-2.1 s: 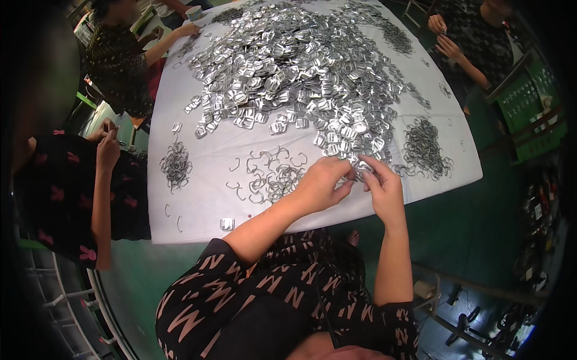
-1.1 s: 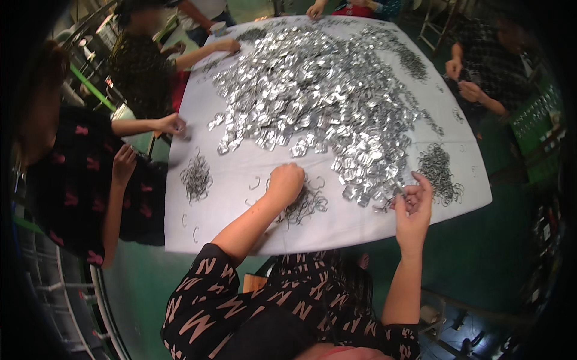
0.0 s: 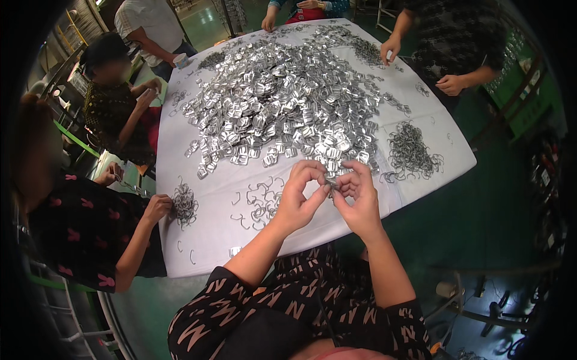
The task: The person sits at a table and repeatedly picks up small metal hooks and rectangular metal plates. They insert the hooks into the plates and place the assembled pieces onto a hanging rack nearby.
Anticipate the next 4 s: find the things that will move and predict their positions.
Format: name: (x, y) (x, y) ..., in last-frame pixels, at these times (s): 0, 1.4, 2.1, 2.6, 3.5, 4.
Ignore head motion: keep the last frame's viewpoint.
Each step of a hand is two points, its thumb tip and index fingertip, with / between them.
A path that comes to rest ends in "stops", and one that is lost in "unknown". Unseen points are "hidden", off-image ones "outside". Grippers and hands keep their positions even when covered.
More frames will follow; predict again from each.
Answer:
chain of linked metal plates and hooks: (332, 185) (377, 205) (382, 192) (381, 190) (375, 191) (353, 186)
left hand: (326, 188)/(321, 185) (365, 220)/(368, 212) (281, 198)/(282, 198) (263, 185)/(263, 186) (261, 179)/(260, 178) (280, 172)/(277, 170)
right hand: (333, 192)/(343, 165) (385, 208)/(397, 184) (399, 183)/(410, 162) (400, 181)/(414, 157) (390, 185)/(407, 159) (361, 187)/(376, 158)

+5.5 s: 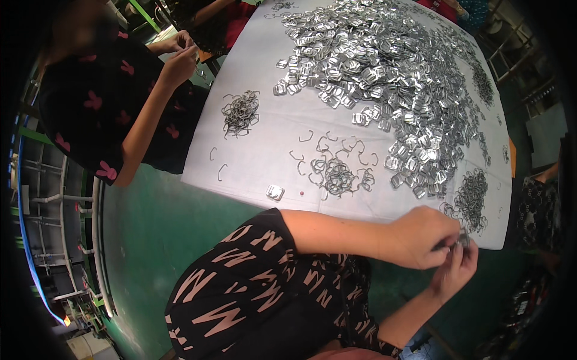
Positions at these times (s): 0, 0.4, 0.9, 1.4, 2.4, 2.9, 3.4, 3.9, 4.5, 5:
chain of linked metal plates and hooks: (461, 239) (459, 245) (453, 217) (439, 201) (462, 250) (421, 280) (415, 273) (417, 265) (413, 268) (404, 252)
slotted rectangular metal plate: hidden hidden hidden hidden hidden hidden (442, 204) (435, 243) (422, 266) (420, 263)
left hand: (443, 252)/(443, 242) (441, 257)/(444, 247) (307, 135)/(307, 135) (391, 155)/(391, 151) (460, 245)/(466, 241) (413, 278)/(419, 278) (403, 275)/(409, 272) (406, 269)/(413, 264) (404, 271)/(409, 268) (380, 231)/(384, 226)
right hand: (457, 246)/(460, 239) (453, 256)/(459, 252) (471, 232)/(476, 223) (452, 209)/(460, 201) (449, 251)/(459, 247) (428, 207)/(438, 197) (436, 199)/(439, 202) (429, 248)/(436, 232) (417, 274)/(430, 258) (417, 270)/(426, 260)

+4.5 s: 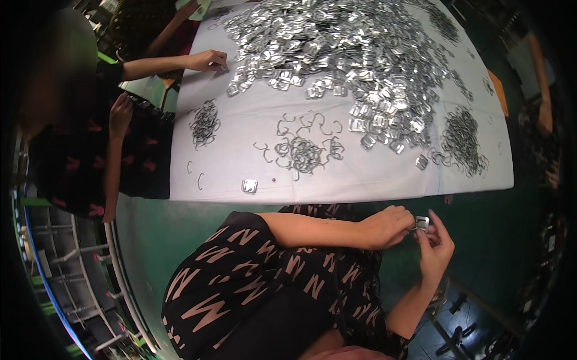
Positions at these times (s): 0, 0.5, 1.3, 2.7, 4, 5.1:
chain of linked metal plates and hooks: (412, 228) (397, 212) (389, 211) (394, 214) (398, 211) (411, 227)
slotted rectangular metal plate: (422, 222) (417, 220) (407, 215) hidden hidden hidden
slotted rectangular metal plate: (421, 162) (421, 162) (421, 162) (413, 166) (411, 214) hidden
left hand: (404, 233)/(406, 228) (361, 198)/(363, 191) (277, 168)/(274, 169) (391, 215)/(393, 211) (254, 150)/(253, 152) (400, 232)/(405, 227)
right hand: (419, 233)/(428, 212) (417, 229)/(424, 216) (410, 225)/(417, 210) (408, 170)/(415, 168) (415, 221)/(426, 213) (408, 232)/(421, 223)

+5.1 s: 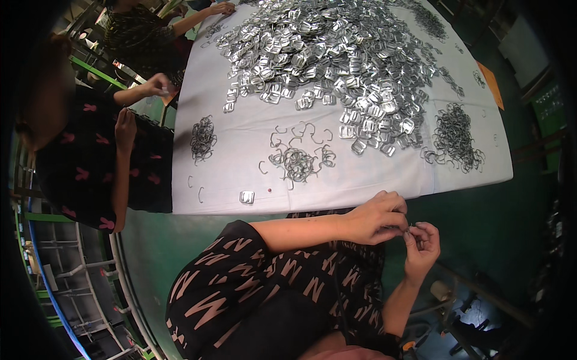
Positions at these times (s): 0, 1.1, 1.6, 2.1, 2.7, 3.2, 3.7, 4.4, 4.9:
chain of linked metal plates and hooks: (408, 229) (398, 226) (395, 214) (393, 219) (401, 214) (396, 221) (408, 214) (407, 223) (412, 220)
pile of small metal hooks: (298, 160) (298, 160) (298, 160) (298, 160) (279, 156) (263, 158) (276, 162) (281, 178) (291, 171)
slotted rectangular metal plate: hidden (402, 161) (402, 204) (403, 214) (419, 219) (425, 219) (429, 219) (427, 226) (424, 228)
left hand: (396, 234)/(401, 229) (388, 228)/(392, 224) (387, 220)/(390, 216) (386, 225)/(388, 219) (325, 182)/(312, 145) (318, 155)/(294, 126) (280, 147)/(279, 123) (288, 178)/(298, 163) (409, 153)/(422, 138)
right hand: (405, 233)/(418, 224) (401, 158)/(403, 154) (405, 205)/(403, 203) (404, 219)/(404, 214) (417, 224)/(420, 218) (423, 224)/(425, 220) (427, 222)/(429, 218) (425, 228)/(429, 224) (423, 231)/(426, 228)

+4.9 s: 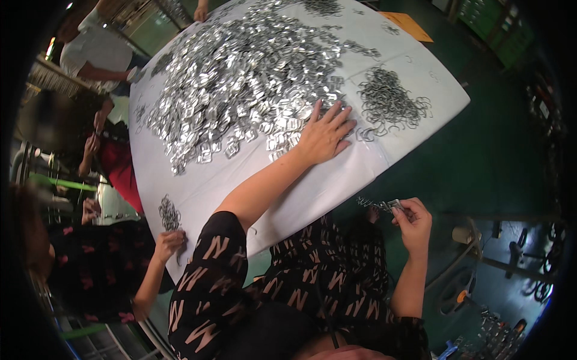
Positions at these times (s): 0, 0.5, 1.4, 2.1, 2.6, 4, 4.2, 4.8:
chain of linked metal plates and hooks: (379, 204) (391, 211) (380, 205) (372, 199) (361, 201) (357, 213) (361, 202) (358, 206)
slotted rectangular metal plate: (395, 205) (398, 207) (386, 200) (379, 197) (364, 196) hidden hidden hidden
slotted rectangular metal plate: hidden hidden hidden hidden hidden (344, 144) (359, 179) (372, 199)
left hand: (349, 142)/(354, 122) (303, 132)/(299, 119) (337, 157)/(345, 148) (349, 148)/(351, 143) (343, 181)/(343, 180) (354, 218)/(354, 214) (357, 213)/(355, 206) (352, 188)/(351, 175)
right hand: (395, 209)/(396, 204) (400, 209)/(401, 207) (386, 202)/(388, 198) (379, 201)/(382, 197) (364, 201)/(368, 198) (339, 149)/(344, 145) (361, 185)/(358, 181) (377, 204)/(378, 201)

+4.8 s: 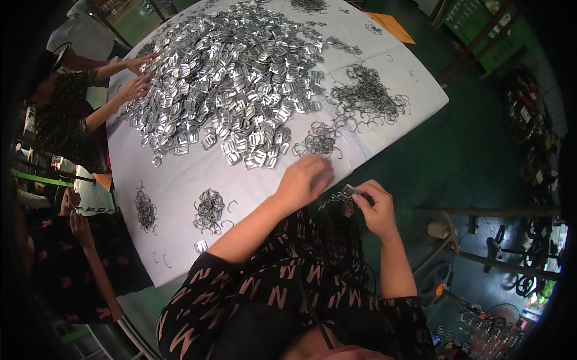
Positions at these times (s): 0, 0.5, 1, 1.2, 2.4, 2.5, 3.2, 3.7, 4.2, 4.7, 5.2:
small bunch of metal hooks: (319, 141) (309, 161) (289, 175) (287, 175) (276, 179) stops
slotted rectangular metal plate: (349, 191) (350, 189) (341, 193) (337, 196) (333, 193) (336, 196) hidden hidden hidden hidden hidden
slotted rectangular metal plate: hidden hidden hidden hidden hidden hidden hidden (274, 123) (330, 174) (342, 195) (346, 194)
left hand: (329, 180)/(328, 168) (314, 165)/(317, 154) (298, 165)/(298, 158) (303, 155)/(300, 154) (319, 191)/(319, 187) (325, 202)/(326, 196) (328, 205)/(331, 201) (325, 212)/(327, 207) (325, 200)/(326, 195) (329, 212)/(328, 204) (295, 188)/(296, 175)
right hand: (354, 196)/(355, 193) (356, 194)/(357, 192) (347, 197)/(347, 195) (344, 200)/(345, 197) (338, 198)/(337, 197) (338, 200)/(337, 198) (343, 177)/(344, 175) (280, 128)/(270, 123) (336, 177)/(334, 175) (349, 198)/(349, 198) (354, 198)/(354, 195)

